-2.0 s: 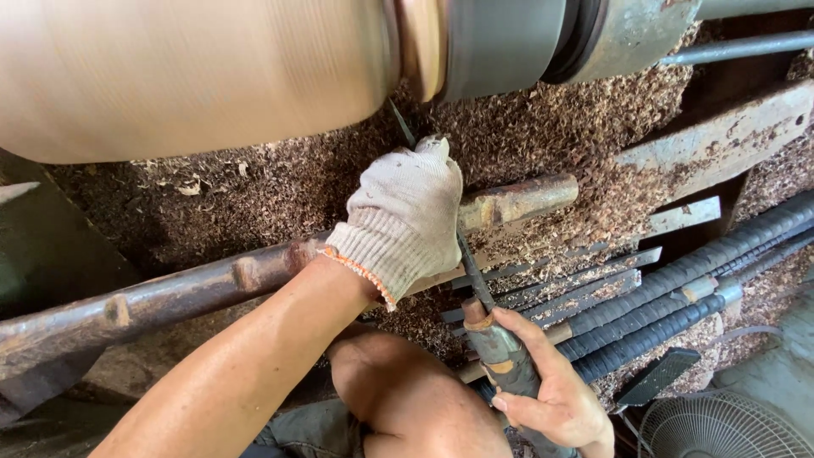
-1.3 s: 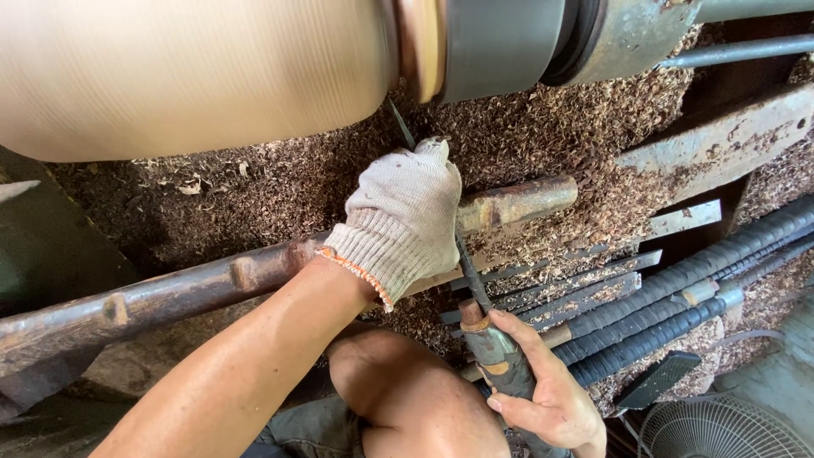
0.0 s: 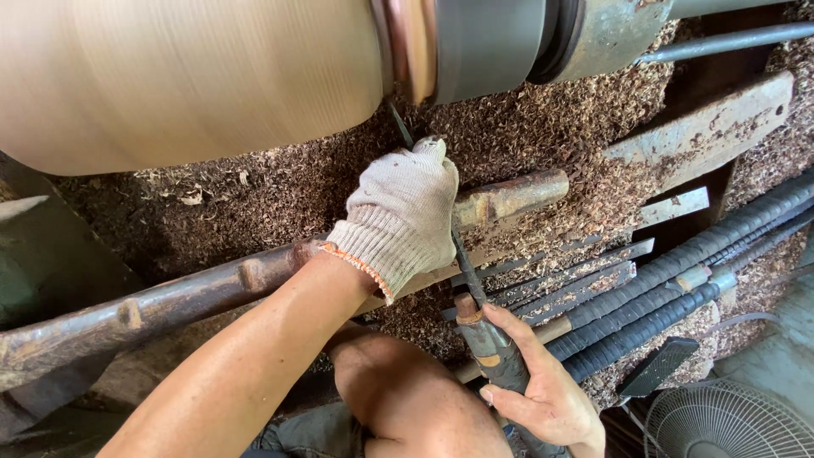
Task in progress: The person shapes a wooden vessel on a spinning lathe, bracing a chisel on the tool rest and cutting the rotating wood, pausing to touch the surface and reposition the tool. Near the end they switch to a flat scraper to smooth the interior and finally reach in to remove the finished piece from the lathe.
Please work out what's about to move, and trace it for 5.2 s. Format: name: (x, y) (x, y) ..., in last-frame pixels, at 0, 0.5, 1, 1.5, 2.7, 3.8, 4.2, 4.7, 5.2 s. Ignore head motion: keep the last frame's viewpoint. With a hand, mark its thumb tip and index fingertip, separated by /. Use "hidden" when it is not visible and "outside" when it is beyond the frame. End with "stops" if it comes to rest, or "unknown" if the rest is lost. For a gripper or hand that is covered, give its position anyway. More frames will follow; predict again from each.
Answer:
long turning chisel with dark wrapped handle: (474, 288) (463, 296) (486, 314) (501, 295) (488, 282) (470, 285) (484, 280) (500, 290) (480, 287)
left hand: (437, 238)/(428, 194) (424, 250)/(445, 166) (353, 131)/(399, 22) (435, 245)/(467, 186) (432, 220)/(434, 157) (424, 221)/(435, 142) (425, 216)/(429, 161) (440, 194)/(448, 152) (430, 237)/(428, 183)
right hand: (490, 396)/(491, 311) (480, 402)/(485, 318) (499, 437)/(510, 335) (525, 424)/(534, 326) (512, 380)/(496, 307) (483, 382)/(477, 312) (513, 380)/(500, 306) (566, 406)/(576, 334) (518, 397)/(541, 304)

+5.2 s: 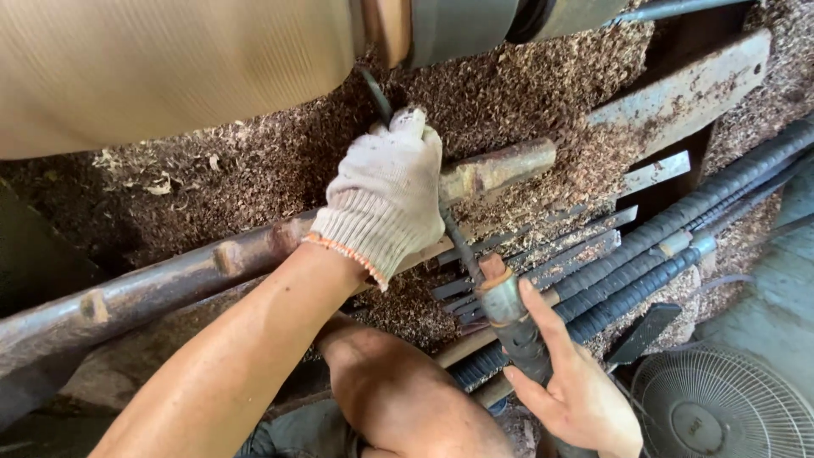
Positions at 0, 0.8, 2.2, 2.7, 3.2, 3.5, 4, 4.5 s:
long turning chisel with dark wrapped handle: (471, 265) (471, 259) (474, 252) (474, 251) (426, 276) (420, 278) (436, 277) (439, 271)
left hand: (418, 215)/(415, 160) (428, 217)/(419, 161) (426, 205)/(419, 167) (419, 207)/(415, 165) (381, 243)/(379, 193) (387, 244)/(386, 194) (395, 239)/(383, 205) (394, 236)/(376, 204)
right hand: (511, 375)/(532, 281) (510, 369)/(531, 285) (519, 363)/(529, 270) (530, 369)/(536, 267) (445, 390)/(472, 300) (438, 387)/(468, 298) (469, 388)/(486, 290) (488, 379)/(491, 280)

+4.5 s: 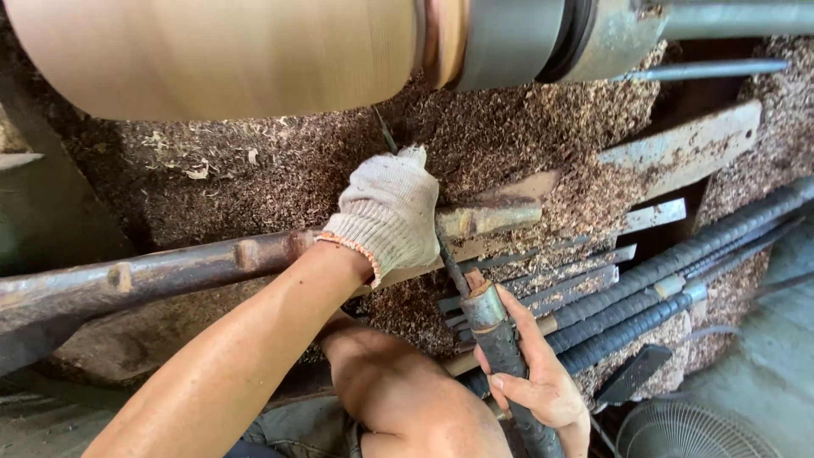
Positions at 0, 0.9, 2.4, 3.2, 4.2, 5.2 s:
long turning chisel with dark wrapped handle: (457, 276) (401, 324) (398, 291) (403, 290) (398, 292) (423, 291)
left hand: (419, 240)/(403, 209) (376, 234)/(411, 198) (365, 248)/(361, 202) (364, 246)/(361, 215) (362, 248)/(359, 215) (386, 248)/(382, 202)
right hand: (497, 383)/(502, 290) (427, 454)/(464, 365) (418, 416)/(447, 318) (422, 412)/(448, 313) (410, 413)/(446, 319) (450, 426)/(462, 328)

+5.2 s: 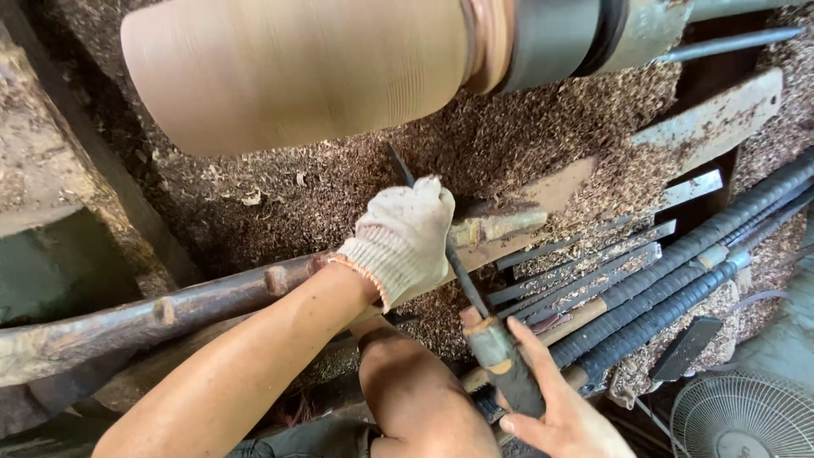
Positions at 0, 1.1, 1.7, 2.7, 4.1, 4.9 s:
long turning chisel with dark wrapped handle: (473, 296) (461, 292) (443, 297) (431, 305) (407, 338) (400, 321)
left hand: (437, 260)/(429, 217) (430, 259)/(428, 210) (418, 267)/(432, 213) (443, 103)/outside (358, 249)/(418, 231) (382, 283)/(385, 237)
right hand: (509, 422)/(511, 328) (476, 406)/(464, 343) (436, 410)/(438, 348) (419, 443)/(450, 351) outside/(442, 403) outside/(437, 366)

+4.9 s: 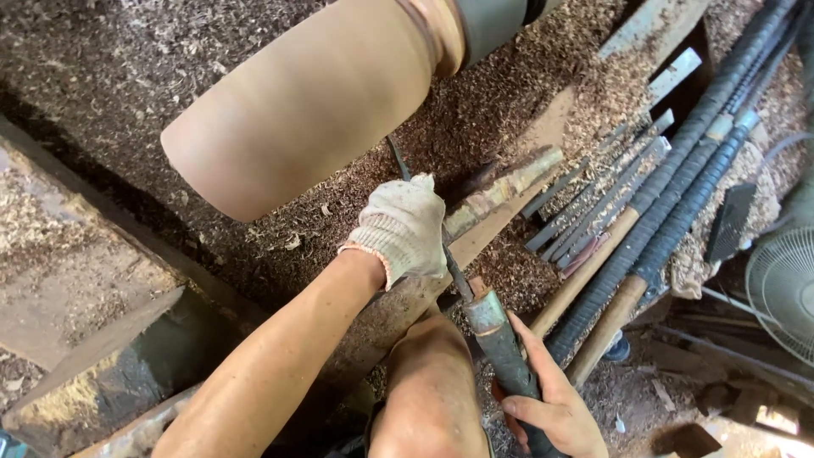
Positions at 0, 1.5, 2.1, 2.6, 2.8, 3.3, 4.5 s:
long turning chisel with dark wrapped handle: (462, 285) (485, 261) (516, 283) (420, 307) (422, 310) stops
left hand: (434, 261)/(420, 223) (438, 250)/(424, 233) (446, 236)/(452, 193) (371, 262)/(382, 236) (382, 262)/(393, 218) (389, 273)/(388, 235) (391, 276)/(389, 239)
right hand: (501, 407)/(507, 311) (573, 349)/(537, 268) (609, 364)/(591, 298) (447, 441)/(461, 345) (443, 435)/(463, 347) (466, 433)/(472, 341) (479, 438)/(484, 346)

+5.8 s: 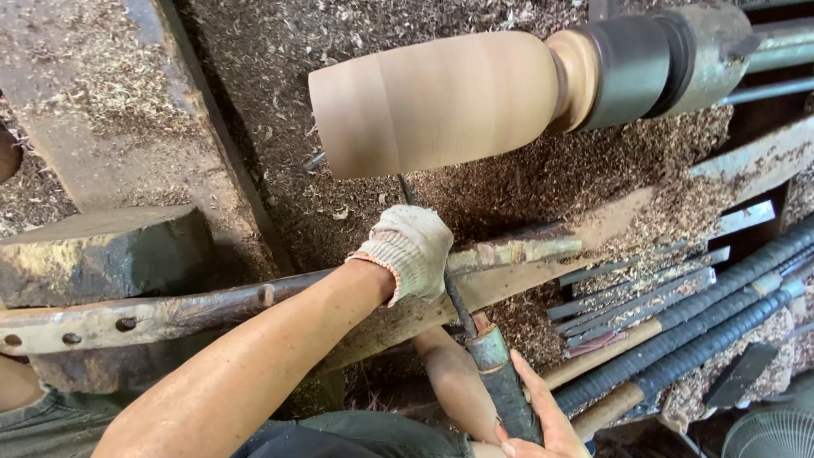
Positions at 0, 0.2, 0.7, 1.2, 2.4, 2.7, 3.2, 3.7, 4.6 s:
long turning chisel with dark wrapped handle: (464, 317) (458, 318) (414, 324) (406, 328) (430, 322) (438, 316) (418, 324) (407, 330) (422, 322)
left hand: (425, 279)/(417, 265) (417, 284)/(424, 256) (389, 285)/(402, 253) (389, 289)/(396, 252) (393, 287)/(388, 261) (397, 285)/(389, 261) (384, 280)/(378, 256) (378, 282)/(375, 259) (388, 280)/(381, 251)
right hand: (504, 447)/(512, 357) (498, 447)/(506, 355) outside/(446, 373) outside/(434, 374) (458, 455)/(477, 357) (477, 448)/(485, 349) outside/(458, 367) outside/(446, 372) (456, 448)/(467, 355)

